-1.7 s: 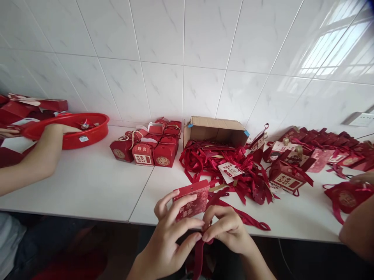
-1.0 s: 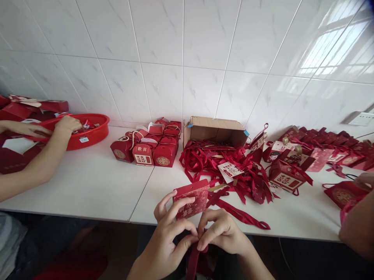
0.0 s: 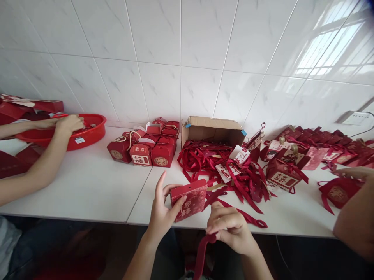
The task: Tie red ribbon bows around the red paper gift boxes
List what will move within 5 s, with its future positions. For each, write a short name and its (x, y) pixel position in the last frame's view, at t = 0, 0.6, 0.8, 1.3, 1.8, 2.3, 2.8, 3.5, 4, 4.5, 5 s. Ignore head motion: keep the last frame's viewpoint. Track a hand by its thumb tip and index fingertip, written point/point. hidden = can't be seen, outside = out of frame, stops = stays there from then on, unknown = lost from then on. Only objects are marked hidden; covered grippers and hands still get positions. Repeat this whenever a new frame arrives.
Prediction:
dark red gift bag with gold lettering: (190, 199) (192, 201) (191, 201) (192, 205) (193, 208) (192, 218) (195, 221) (195, 225) (196, 218) (196, 217) (195, 224)
dark red handle strap: (202, 250) (183, 219) (182, 223) (184, 234) (167, 224) (173, 207) (184, 228) (181, 225) (187, 233) (188, 239) (189, 236)
left hand: (183, 195)/(164, 172) (186, 198)/(188, 199) (186, 200)/(188, 200) (185, 206)/(189, 206) (172, 222)/(176, 224) (171, 216)/(171, 208) (183, 222)/(190, 217) (184, 218)/(184, 219) (187, 227)/(191, 228) (185, 236)/(190, 236) (190, 233)/(190, 229)
right hand: (213, 239)/(206, 238) (194, 204)/(193, 203) (194, 204)/(193, 203) (194, 206)/(201, 194) (199, 211)/(207, 210) (196, 229)/(204, 228) (196, 236)/(204, 232) (193, 235)/(201, 230) (197, 231)/(205, 231) stops

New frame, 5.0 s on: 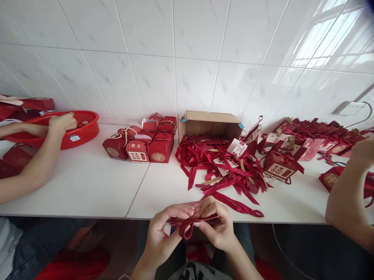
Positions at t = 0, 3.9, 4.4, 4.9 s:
dark red gift bag with gold lettering: (192, 217) (297, 185) stops
right hand: (195, 223)/(203, 223) (281, 189)/(305, 190) (281, 190)/(305, 191) (279, 189)/(301, 188)

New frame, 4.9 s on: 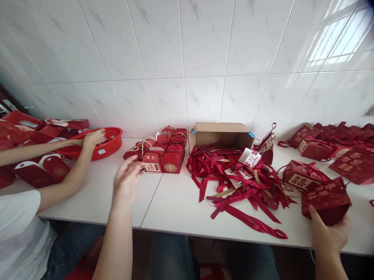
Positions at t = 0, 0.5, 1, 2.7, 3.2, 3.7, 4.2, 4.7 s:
red gift box with square cream label: (153, 160) (152, 159) (144, 176) hidden (162, 178) (168, 177) (192, 189) (192, 187)
red gift box with cream rope handles: (133, 154) (133, 154) (133, 154) hidden (144, 181) (151, 167) (158, 171) (152, 168)
left hand: (133, 168)/(137, 162) (160, 167)/(153, 158) (153, 183)/(142, 175) unknown

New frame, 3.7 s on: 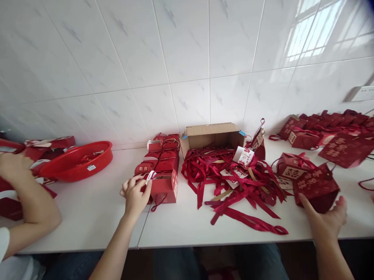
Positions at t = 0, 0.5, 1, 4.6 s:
red gift box with square cream label: (164, 187) (190, 196) (189, 196) (188, 206)
left hand: (149, 181)/(149, 185) (168, 187)/(171, 187) (155, 184)/(143, 175) (176, 207)/(171, 196)
right hand: (297, 194)/(332, 193) (264, 201)/(262, 195) (194, 205)/(204, 179) (251, 230)/(231, 226)

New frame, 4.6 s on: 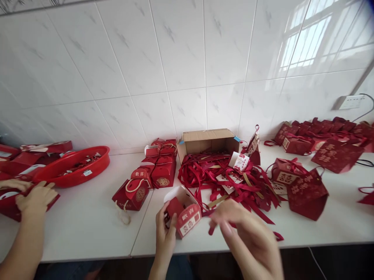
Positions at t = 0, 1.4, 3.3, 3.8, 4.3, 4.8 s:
red gift box with square cream label: (183, 213) (186, 200) stops
left hand: (172, 214)/(167, 202) (175, 213)/(168, 201) (173, 217)/(174, 213) (176, 216)/(176, 213) (174, 216)/(169, 209) (173, 215)/(168, 209)

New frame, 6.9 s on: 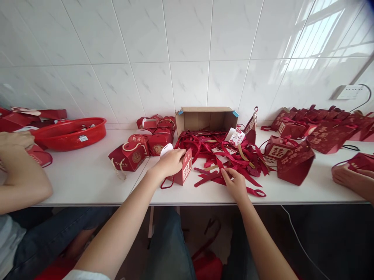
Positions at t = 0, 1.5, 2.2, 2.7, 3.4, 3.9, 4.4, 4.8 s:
red gift box with square cream label: (180, 166) (186, 176) (181, 175) (186, 176) (184, 176) (187, 178) (186, 177) (187, 175)
red satin ribbon: (215, 174) (193, 166) (200, 136) (183, 150) (181, 158) (181, 156) (180, 155) (185, 158)
left hand: (183, 158)/(189, 158) (186, 159)/(197, 159) (175, 139)/(179, 142) (183, 157)/(178, 155) (184, 160)/(179, 155) (184, 162)/(181, 159) (171, 146)/(173, 151) (153, 156)/(152, 161)
right hand: (221, 169)/(221, 174) (196, 168)/(198, 180) (199, 142)/(197, 149) (186, 146)/(189, 157) (183, 157)/(187, 167) (185, 159)/(187, 166) (186, 153)/(187, 157) (200, 193)/(200, 199)

